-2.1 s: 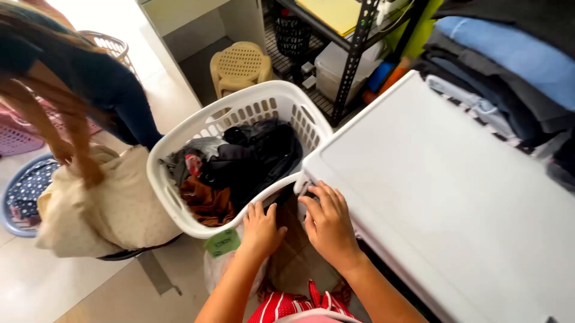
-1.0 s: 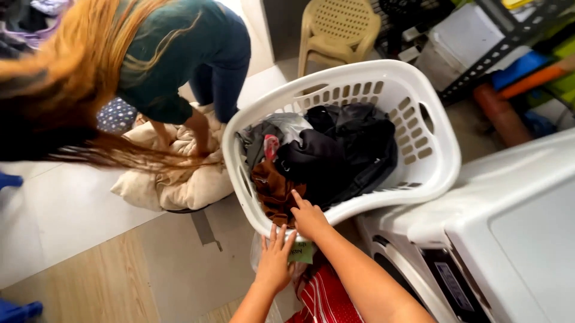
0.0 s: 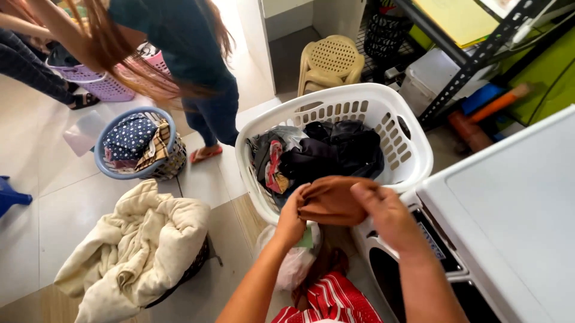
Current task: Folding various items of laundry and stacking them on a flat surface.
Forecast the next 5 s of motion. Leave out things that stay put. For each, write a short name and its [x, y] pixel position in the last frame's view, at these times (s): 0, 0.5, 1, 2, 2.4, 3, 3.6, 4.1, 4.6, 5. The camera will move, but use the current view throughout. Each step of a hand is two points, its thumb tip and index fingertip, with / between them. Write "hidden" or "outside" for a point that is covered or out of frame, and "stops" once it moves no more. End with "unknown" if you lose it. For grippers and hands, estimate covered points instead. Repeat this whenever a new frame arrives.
brown boxer shorts: [334, 200] [427, 209] outside outside outside outside outside outside hidden outside
left hand: [310, 209]/[311, 184] [306, 181]/[317, 177] [451, 180]/[464, 168] outside outside outside outside outside outside outside
right hand: [360, 185]/[348, 200] [569, 225]/[538, 167] outside outside [540, 317]/[561, 291] outside outside outside unknown

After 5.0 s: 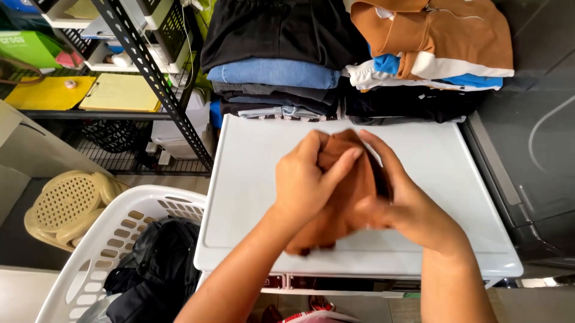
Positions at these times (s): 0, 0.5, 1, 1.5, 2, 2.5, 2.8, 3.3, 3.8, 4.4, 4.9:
brown boxer shorts: [343, 193] [347, 165] [320, 178] [306, 207] [287, 202] [367, 169] [429, 147] [454, 150] hidden hidden hidden
left hand: [355, 154]/[330, 152] [332, 143]/[324, 129] [313, 239]/[310, 223] [316, 279]/[326, 243] [283, 232]/[250, 203] [315, 219]/[313, 196] [323, 223]/[322, 203] [306, 229]/[312, 214] [203, 287]/[209, 278] [203, 322]/[200, 321] outside
right hand: [370, 189]/[358, 131] [375, 138]/[360, 111] [367, 230]/[345, 213] [351, 241]/[323, 226] [312, 201]/[321, 178] [388, 171]/[392, 153] [361, 177]/[376, 156] [388, 157]/[418, 145] [205, 265]/[188, 260] [199, 315]/[191, 305] [147, 308]/[143, 302]

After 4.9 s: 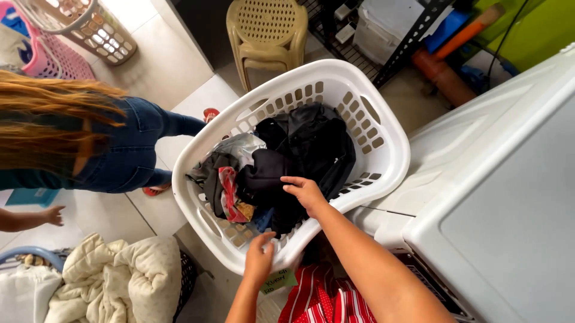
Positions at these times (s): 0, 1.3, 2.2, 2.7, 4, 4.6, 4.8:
black shorts with white trim: [267, 175] outside outside [574, 316] outside [570, 290] [563, 286]
left hand: [271, 243]/[275, 235] outside outside outside outside outside outside
right hand: [284, 189]/[282, 179] outside outside outside outside outside outside

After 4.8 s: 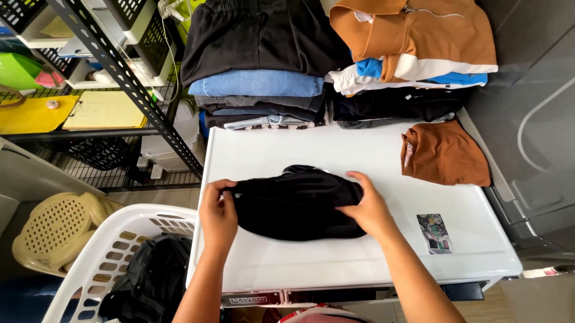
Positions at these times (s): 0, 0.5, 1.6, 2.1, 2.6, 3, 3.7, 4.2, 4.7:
black shorts with white trim: [296, 205] [303, 196] [299, 190] [293, 197] [314, 204] [309, 213] [388, 225] [463, 143] [462, 139]
left hand: [224, 191]/[232, 186] [241, 208]/[252, 189] [256, 194]/[254, 188] [246, 195]/[261, 182] [303, 223]/[289, 183] [298, 214]/[293, 192] [358, 232]/[355, 194] [429, 188]/[445, 149] [424, 184]/[431, 156]
right hand: [337, 207]/[348, 170] [360, 203]/[349, 200] [332, 186]/[350, 176] [324, 200]/[337, 182] [307, 200]/[310, 185] [332, 214]/[330, 183] [400, 223]/[408, 177] [470, 134]/[474, 98] [446, 137]/[445, 111]

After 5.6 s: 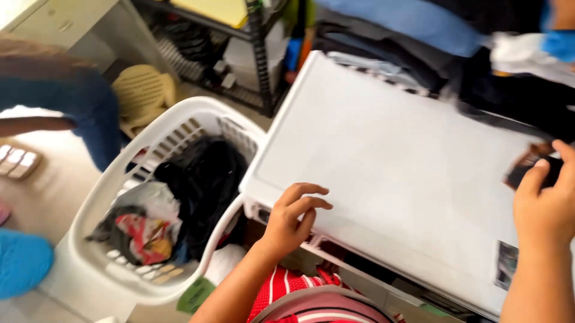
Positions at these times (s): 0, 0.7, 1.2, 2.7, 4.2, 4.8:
black denim shorts: [205, 193] [205, 193] [195, 192] [312, 278] outside [264, 260]
left hand: [309, 205]/[328, 207] [218, 235]/[198, 231] [202, 230]/[207, 232] [207, 224]/[196, 198] [203, 255]/[200, 235] [202, 218]/[189, 195]
right hand: [541, 165]/[553, 143] [230, 245]/[222, 234] [236, 249]/[230, 244] [331, 207]/[323, 206] [283, 264]/[292, 235] [326, 199]/[350, 171]

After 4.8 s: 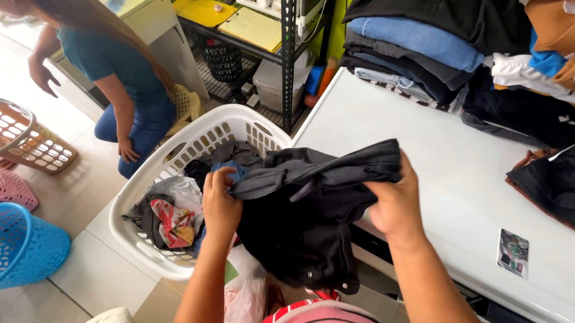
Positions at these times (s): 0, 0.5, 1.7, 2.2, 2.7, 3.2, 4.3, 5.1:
black denim shorts: [305, 211] [313, 209] [348, 198] [351, 217] [374, 235] [256, 238] [479, 128] [390, 209]
left hand: [239, 197]/[234, 173] [248, 185]/[273, 187] [380, 211]/[386, 184] [398, 212]/[383, 187] [288, 174]/[279, 166] [163, 193]/[146, 189] [300, 138]/[311, 122] [292, 221]/[339, 221]
right hand: [352, 176]/[373, 154] [355, 186]/[390, 148] [416, 193]/[434, 165] [401, 211]/[413, 182] [470, 234]/[466, 215] [361, 194]/[361, 179] outside outside/[443, 259]

